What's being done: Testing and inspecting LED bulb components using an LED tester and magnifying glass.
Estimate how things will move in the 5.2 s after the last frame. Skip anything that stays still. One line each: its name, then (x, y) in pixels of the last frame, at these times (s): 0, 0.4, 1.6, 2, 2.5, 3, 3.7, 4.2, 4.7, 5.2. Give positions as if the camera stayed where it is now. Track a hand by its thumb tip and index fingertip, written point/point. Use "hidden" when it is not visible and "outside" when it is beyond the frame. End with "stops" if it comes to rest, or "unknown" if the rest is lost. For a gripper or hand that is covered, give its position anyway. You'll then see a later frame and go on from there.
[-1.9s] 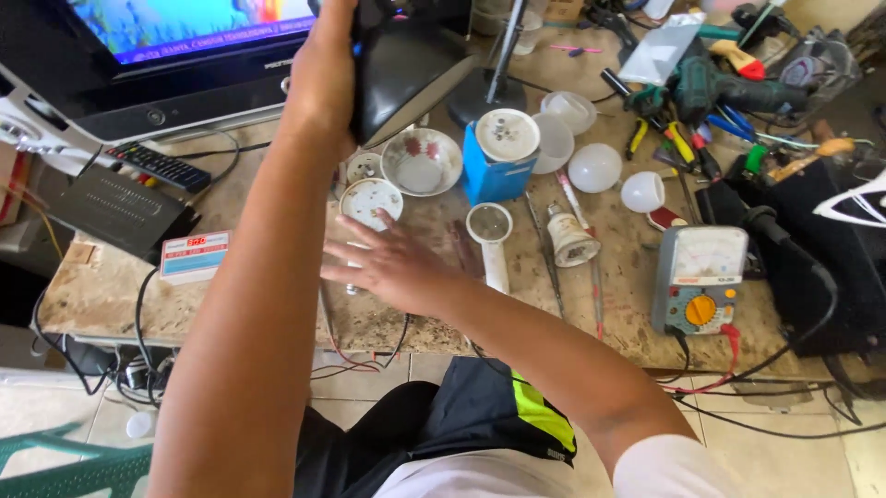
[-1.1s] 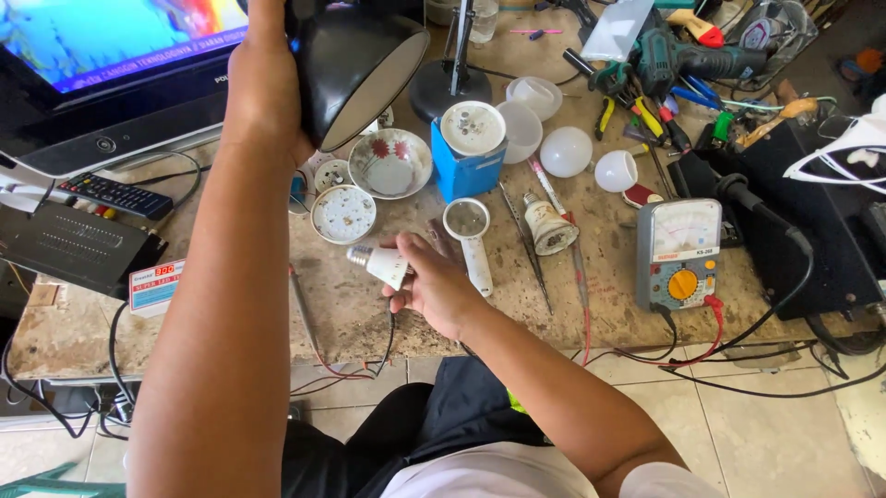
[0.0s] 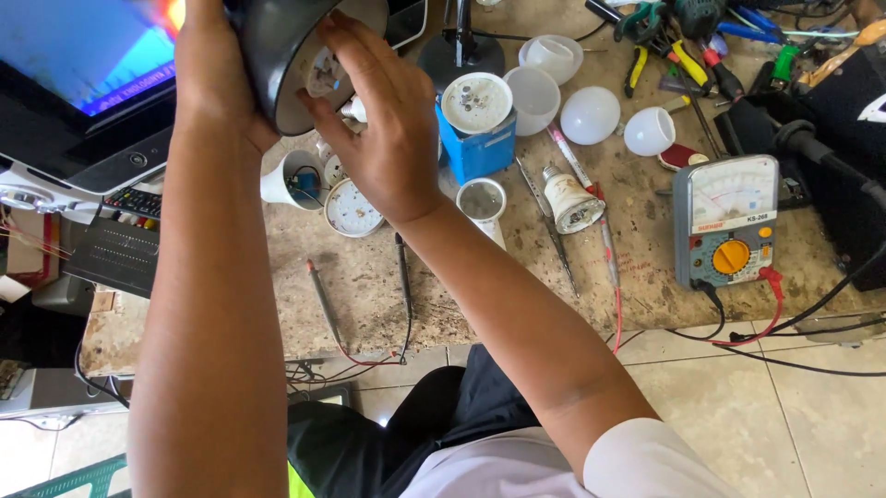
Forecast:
black desk lamp: (305, 48) (303, 35) (313, 63) (320, 62) (338, 63) stops
small white LED bulb without dome: (325, 72) (346, 95) (376, 121) (369, 125) (361, 131) (362, 131) (371, 129) (366, 128) (374, 128) (375, 126)
left hand: outside/(285, 16) outside/(285, 5) outside outside outside/(279, 12) stops
right hand: (311, 85)/(324, 34) (316, 92)/(332, 40) (341, 103)/(344, 95) (333, 110)/(344, 76) (316, 112)/(349, 84) (305, 106)/(355, 80) (318, 106)/(361, 77) (309, 105)/(361, 88) (327, 101)/(362, 87) (324, 104)/(357, 90)

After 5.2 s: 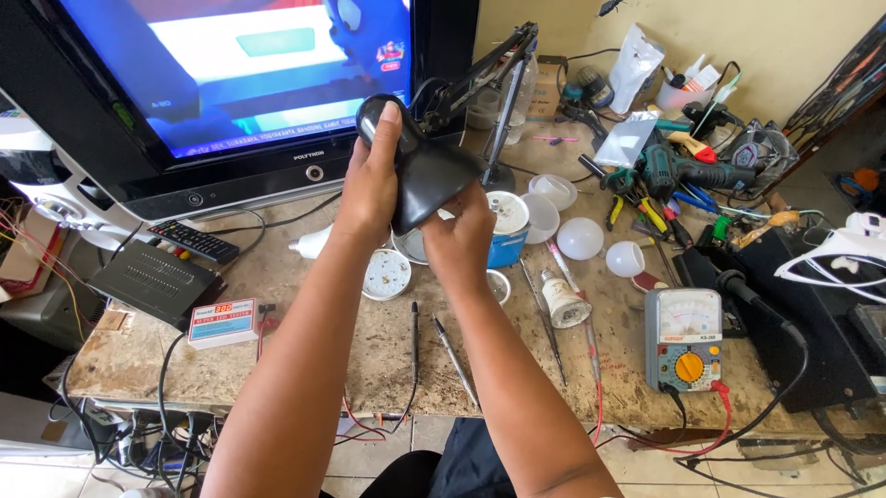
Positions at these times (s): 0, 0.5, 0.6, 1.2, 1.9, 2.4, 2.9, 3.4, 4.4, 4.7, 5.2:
small white LED bulb without dome: (444, 214) (442, 216) (442, 217) (439, 219) (435, 220) (439, 218) (438, 217) (437, 217) (495, 290) (462, 324) (429, 325)
left hand: (394, 103)/(385, 127) (398, 101)/(395, 124) (399, 97)/(397, 123) (399, 94)/(394, 124) (399, 99)/(391, 125) (394, 107)/(394, 124) (391, 112)/(403, 126) (393, 114)/(400, 126) (393, 121)/(402, 119) (367, 140)/(401, 144) (537, 406)/(521, 416)
right hand: (410, 193)/(435, 187) (407, 189)/(441, 169) (412, 193)/(444, 167) (412, 192)/(444, 163) (400, 192)/(439, 161) (404, 206)/(440, 160) (436, 189)/(429, 175) (402, 206)/(436, 165) (485, 305)/(507, 266) (452, 347)/(473, 298) (429, 363)/(433, 322)

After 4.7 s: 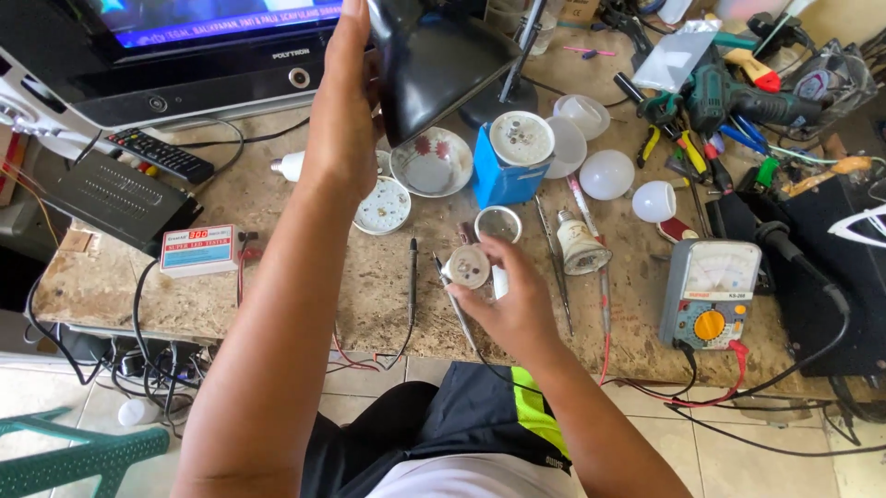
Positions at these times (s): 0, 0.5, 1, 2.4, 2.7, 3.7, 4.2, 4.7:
small white LED bulb without dome: (467, 267) (428, 266) stops
stained cream LED bulb without dome: (580, 245) (580, 245) (580, 241) (469, 101) (467, 92) (469, 106) stops
left hand: (354, 13)/(403, 31) (560, 388)/(537, 392) unknown
right hand: (454, 292)/(481, 239) (428, 305)/(434, 261) (554, 267)/(608, 232) (437, 124)/(505, 75) (444, 118)/(488, 75) (420, 141)/(484, 90) (429, 138)/(490, 88) (437, 135)/(488, 88)

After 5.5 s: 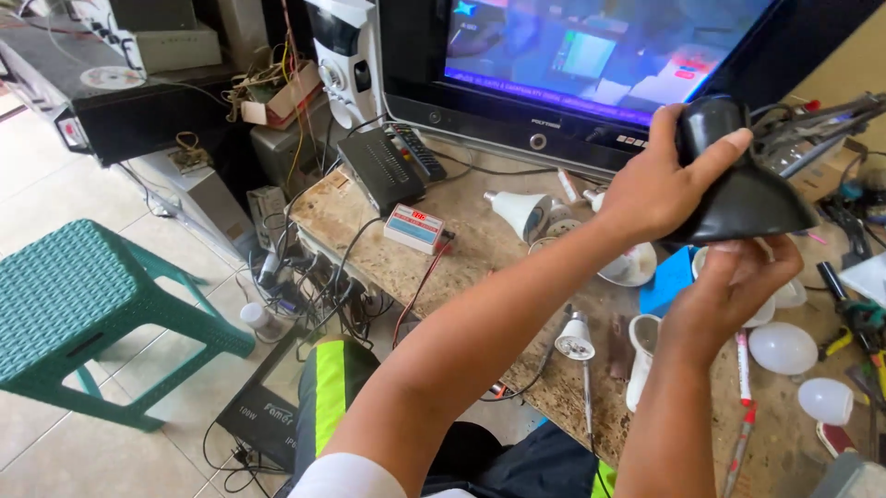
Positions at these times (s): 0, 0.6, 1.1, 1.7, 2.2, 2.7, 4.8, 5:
black desk lamp: (741, 191) (740, 190) (738, 187) (742, 193) (717, 193) (720, 193) hidden (670, 222)
left hand: (743, 135)/(689, 111) (723, 137)/(683, 109) (730, 135)/(683, 110) (743, 138)/(690, 115) (749, 143)/(695, 115) (755, 143)/(697, 115) unknown
right hand: (724, 246)/(763, 229) (714, 244)/(759, 229) (710, 243)/(761, 229) (721, 254)/(768, 247) (739, 240)/(726, 220) (724, 250)/(735, 236) (593, 399)/(616, 380) (603, 388)/(618, 372)

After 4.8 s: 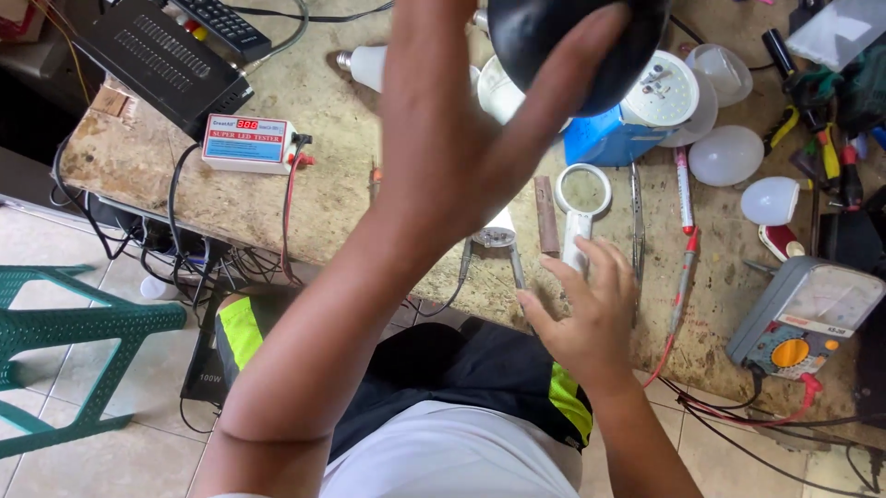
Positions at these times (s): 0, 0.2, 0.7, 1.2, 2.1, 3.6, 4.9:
black test probe: (465, 255) (465, 255) (465, 255) (467, 226) (477, 233) (743, 83) (730, 101)
large white LED bulb without dome: (659, 90) (659, 90) (659, 90) (659, 90) (659, 90) (641, 125) (634, 135)
right hand: (526, 291)/(547, 262) (536, 273)/(549, 250) (495, 283)/(494, 275) (441, 268)/(435, 261) (469, 283)/(463, 269) (586, 153)/(670, 126) (581, 152)/(650, 134)

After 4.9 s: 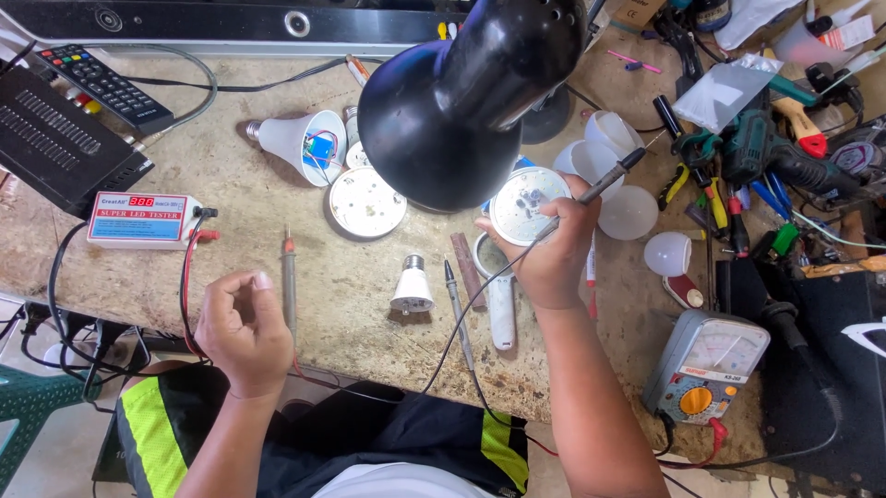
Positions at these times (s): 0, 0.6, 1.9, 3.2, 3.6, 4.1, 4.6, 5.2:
small white LED bulb without dome: (411, 286) (411, 286) (411, 286) (426, 273) (422, 267) (417, 265) (410, 268) (418, 267)
black test probe: (601, 184) (602, 182) (592, 182) (597, 177) (597, 176) (599, 175) (595, 174) (586, 168)
left hand: (255, 274)/(257, 279) (254, 275)/(256, 280) (272, 275)/(274, 272) (394, 282)/(420, 245) (392, 275)/(419, 238) (388, 282)/(407, 243) (397, 285)/(396, 250) (379, 301)/(400, 248)

